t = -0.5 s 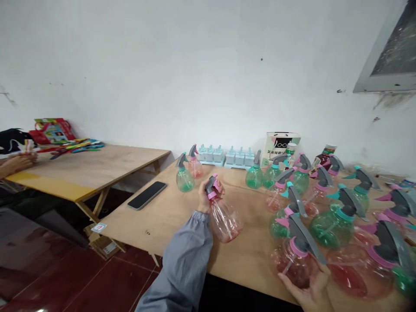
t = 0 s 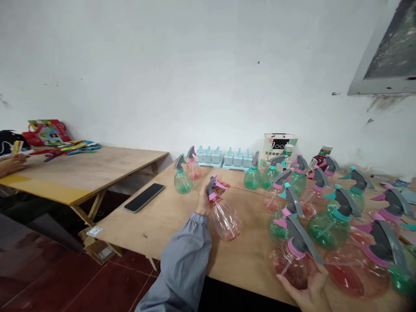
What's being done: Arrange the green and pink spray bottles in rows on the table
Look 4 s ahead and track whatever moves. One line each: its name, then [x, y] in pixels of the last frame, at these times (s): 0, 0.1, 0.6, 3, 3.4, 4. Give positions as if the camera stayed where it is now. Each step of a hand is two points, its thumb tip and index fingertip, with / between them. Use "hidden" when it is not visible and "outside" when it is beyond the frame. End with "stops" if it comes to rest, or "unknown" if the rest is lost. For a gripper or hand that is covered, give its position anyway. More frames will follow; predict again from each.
pink spray bottle: [223, 213] [223, 214] [226, 214] [251, 197] stops
green spray bottle: [183, 178] [183, 178] [183, 178] [217, 217] [214, 217] [213, 220]
left hand: [211, 178]/[219, 182] [210, 177]/[218, 183] [222, 183]/[226, 189] [208, 189]/[211, 191] [202, 189]/[208, 193] [196, 189]/[206, 189]

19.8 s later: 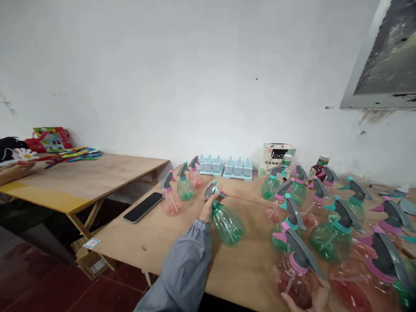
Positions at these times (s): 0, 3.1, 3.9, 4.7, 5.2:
green spray bottle: [225, 219] [157, 214] stops
pink spray bottle: [296, 273] [238, 227] [225, 213] [223, 222] [223, 213]
green spray bottle: [285, 232] [285, 232] [285, 232] [261, 219] [259, 218]
left hand: [219, 190]/[220, 191] [245, 230]/[226, 191] [226, 190]/[228, 190] [231, 198]/[231, 194] [223, 190]/[223, 191]
right hand: [284, 284]/[292, 268] [231, 246]/[243, 216] [290, 223]/[316, 213] [258, 215]/[270, 201] [256, 215]/[264, 205]

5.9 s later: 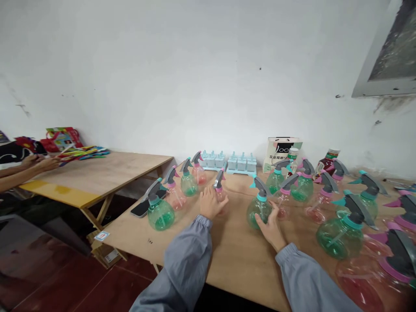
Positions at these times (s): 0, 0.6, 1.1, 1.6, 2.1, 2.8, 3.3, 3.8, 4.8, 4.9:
pink spray bottle: [220, 198] [214, 170] stops
green spray bottle: [259, 210] [254, 207] [250, 207] [239, 208] [228, 209] [226, 210] [223, 209] [201, 200] [206, 185] [206, 185]
pink spray bottle: [283, 200] [283, 200] [283, 200] [283, 200] [281, 201] [279, 201] [277, 201] [275, 201] [249, 205] [244, 206]
left hand: [226, 196]/[218, 188] [221, 170]/[212, 166] [254, 200]/[244, 179] unknown
right hand: [256, 212]/[267, 201] [250, 215]/[260, 204] [243, 219]/[256, 200] [287, 202]/[304, 195] [278, 201]/[293, 194] [271, 204]/[286, 193] [271, 204]/[285, 193] [270, 204]/[284, 193] [243, 217]/[251, 197] [238, 219]/[244, 198]

